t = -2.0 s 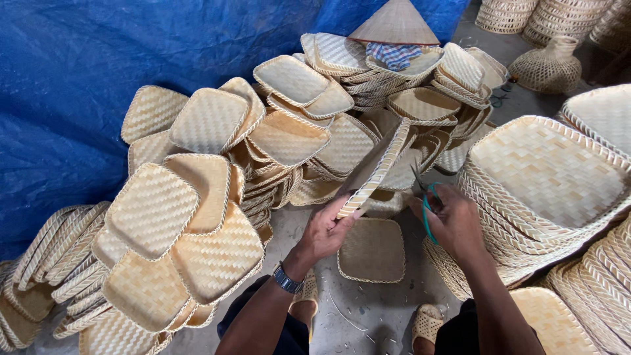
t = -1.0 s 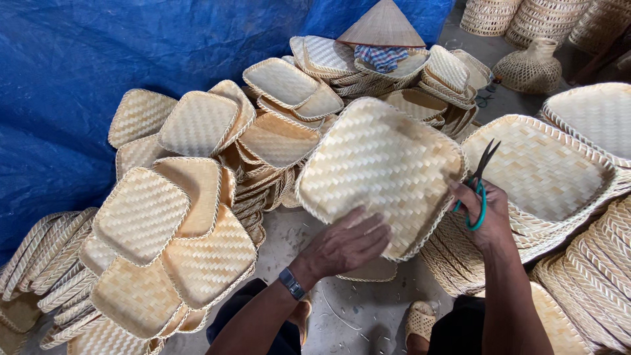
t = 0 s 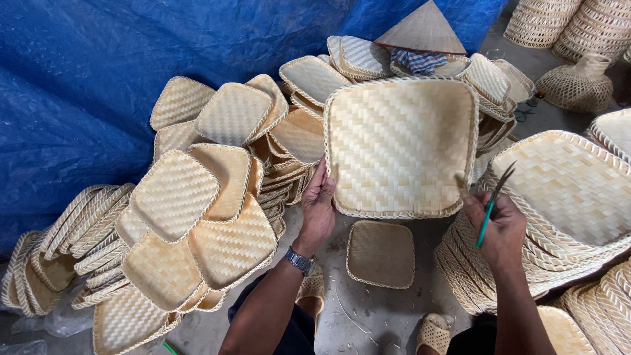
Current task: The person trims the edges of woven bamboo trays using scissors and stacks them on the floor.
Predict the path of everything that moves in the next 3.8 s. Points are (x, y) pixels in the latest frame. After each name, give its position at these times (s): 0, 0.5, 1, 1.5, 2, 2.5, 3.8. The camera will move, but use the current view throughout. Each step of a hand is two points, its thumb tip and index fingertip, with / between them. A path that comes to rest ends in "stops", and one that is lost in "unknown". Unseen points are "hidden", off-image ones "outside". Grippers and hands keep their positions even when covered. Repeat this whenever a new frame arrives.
teal-handled scissors: (491, 204) (500, 209) outside outside outside outside outside
square woven bamboo tray: (400, 148) (420, 154) outside outside outside outside outside
square woven bamboo tray: (381, 254) (381, 254) (381, 254) (381, 254) (381, 254) (381, 254) (442, 204)
left hand: (331, 180)/(326, 157) (339, 181)/(345, 166) (373, 189)/(380, 182) (380, 197)/(383, 191) (378, 220)/(381, 219) (355, 249)/(352, 248) (374, 263)/(367, 267)
right hand: (469, 198)/(473, 202) (497, 209)/(498, 213) outside outside outside outside outside

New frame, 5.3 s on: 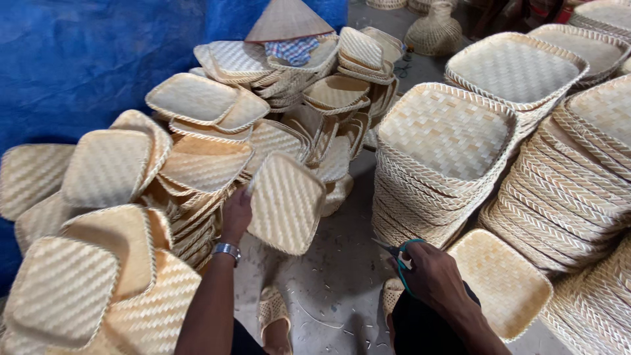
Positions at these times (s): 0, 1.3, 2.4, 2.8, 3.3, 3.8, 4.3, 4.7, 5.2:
teal-handled scissors: (398, 253) (361, 194) (374, 191) (355, 216) (384, 190) (391, 189) (392, 191) stops
square woven bamboo tray: (285, 202) (236, 166) (246, 214) (263, 250) (299, 181) (270, 223) (272, 218) (289, 210) (291, 215)
left hand: (248, 194)/(246, 189) (183, 213)/(183, 193) (179, 211)/(182, 194) (203, 211)/(194, 191) (230, 216)/(231, 196) (185, 219)/(191, 209) (179, 216)/(185, 202) (185, 213)/(184, 196) (178, 210)/(184, 214)
right hand: (393, 261)/(405, 255) (341, 201)/(339, 194) (351, 192)/(364, 180) (339, 212)/(351, 215) (362, 187)/(364, 200) (372, 189)/(371, 198) (366, 190)/(376, 208) stops

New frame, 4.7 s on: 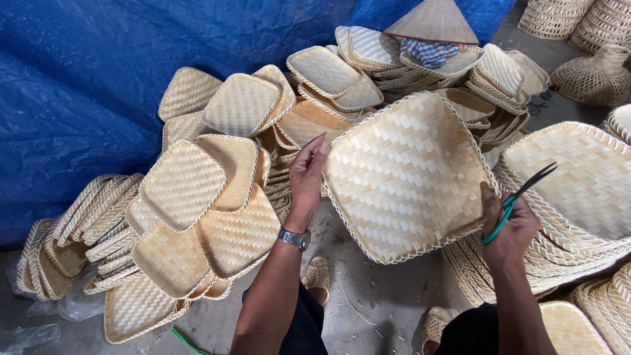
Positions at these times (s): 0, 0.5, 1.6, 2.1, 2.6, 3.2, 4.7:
teal-handled scissors: (514, 199) (516, 200) (517, 202) (519, 203) (514, 207) (486, 207) (467, 212)
square woven bamboo tray: (409, 177) (409, 182) (413, 182) (411, 185) (417, 170) (388, 214) (388, 234)
left hand: (322, 150)/(323, 138) (316, 147)/(317, 152) (320, 153)/(327, 156) (319, 156)/(327, 151) (329, 160)/(333, 152) (342, 166)/(345, 155) (351, 165)/(347, 170)
right hand: (486, 191)/(487, 211) (488, 192)/(490, 211) (492, 193)/(492, 212) (494, 194)/(496, 217) (490, 196)/(490, 215) (465, 204)/(465, 205) (448, 215)/(452, 212)

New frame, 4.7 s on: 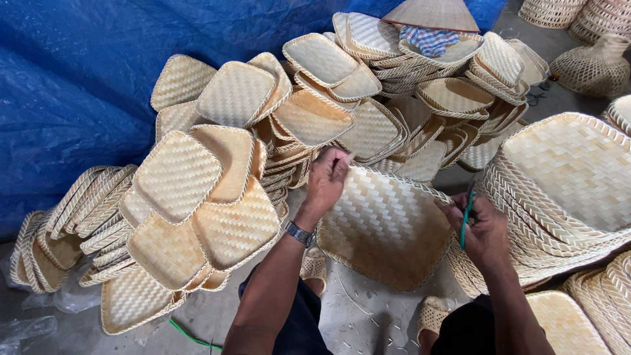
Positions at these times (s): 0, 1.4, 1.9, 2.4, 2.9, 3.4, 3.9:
teal-handled scissors: (467, 205) (490, 201) (488, 195) (494, 197) (528, 201) (568, 238) outside
square woven bamboo tray: (386, 227) (384, 131) (377, 126) (376, 128) (419, 152) (498, 160) outside
left hand: (349, 157)/(346, 162) (314, 144)/(314, 131) (303, 141)/(305, 128) (318, 147)/(316, 127) (401, 224)/(424, 213) (433, 229)/(466, 227) (411, 192)/(422, 170)
right hand: (448, 208)/(452, 205) (470, 190)/(480, 194) (464, 194)/(465, 191) (471, 194)/(471, 194) (506, 193)/(501, 208) (560, 229)/(560, 234) outside

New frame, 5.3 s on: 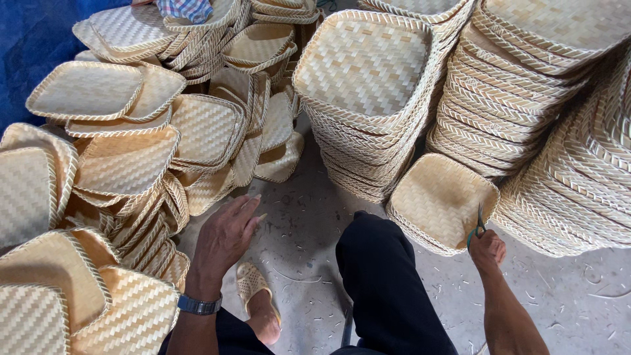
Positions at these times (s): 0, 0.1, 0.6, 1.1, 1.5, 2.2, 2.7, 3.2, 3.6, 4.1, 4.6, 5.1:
teal-handled scissors: (479, 227) (481, 226) (482, 235) (355, 174) (338, 194) (301, 182) (306, 145) (326, 142) (318, 144) (317, 148) (323, 143) (329, 131)
square woven bamboo tray: (444, 201) (445, 202) (421, 212) stops
square woven bamboo tray: (30, 320) (30, 320) (30, 320) (30, 320) (20, 323) (94, 189) (222, 121) (243, 126) (230, 134) (230, 161) (237, 163) (249, 169)
left hand: (257, 220)/(256, 197) (257, 220)/(256, 197) (238, 224)/(230, 201) (126, 291)/(103, 284) (71, 340)/(46, 337) (113, 294)/(106, 281) (226, 230)/(221, 213) (121, 196)/(111, 170) (107, 201)/(107, 179) (98, 211)/(51, 195) (99, 208)/(80, 197) (76, 209)/(103, 190)
right hand: (472, 227)/(480, 232) (473, 226)/(483, 232) (458, 207)/(474, 213) (337, 184)/(351, 173) (320, 201)/(327, 185) (290, 195)/(294, 188) (287, 157)/(288, 161) (307, 156)/(301, 151) (298, 159)/(295, 153) (301, 163)/(299, 158) (306, 159)/(306, 154) (309, 146)/(310, 138)

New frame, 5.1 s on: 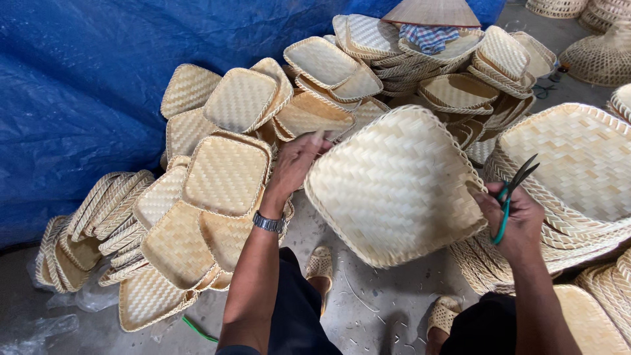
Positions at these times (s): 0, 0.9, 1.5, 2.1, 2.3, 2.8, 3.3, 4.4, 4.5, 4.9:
teal-handled scissors: (507, 194) (433, 219) (348, 210) (346, 209) (344, 209) (441, 180) (456, 161) (454, 161) (450, 166) (411, 184)
square woven bamboo tray: (396, 185) (363, 123) (355, 106) (353, 107) (355, 107) (308, 101) (321, 105) (375, 87) (377, 85) (359, 84)
left hand: (320, 137)/(329, 137) (297, 138)/(308, 127) (290, 146)/(294, 130) (286, 147)/(292, 133) (289, 149)/(294, 136) (244, 148)/(255, 131) (253, 146)/(265, 132) (333, 176)/(345, 165) (329, 171)/(342, 158) (290, 156)/(306, 134)
right hand: (479, 196)/(484, 190) (418, 223)/(440, 217) (337, 229)/(367, 220) (338, 225)/(366, 219) (336, 223)/(361, 219) (414, 183)/(428, 183) (429, 166)/(433, 155) (436, 148)/(440, 149) (431, 151)/(436, 153) (387, 174)/(400, 176)

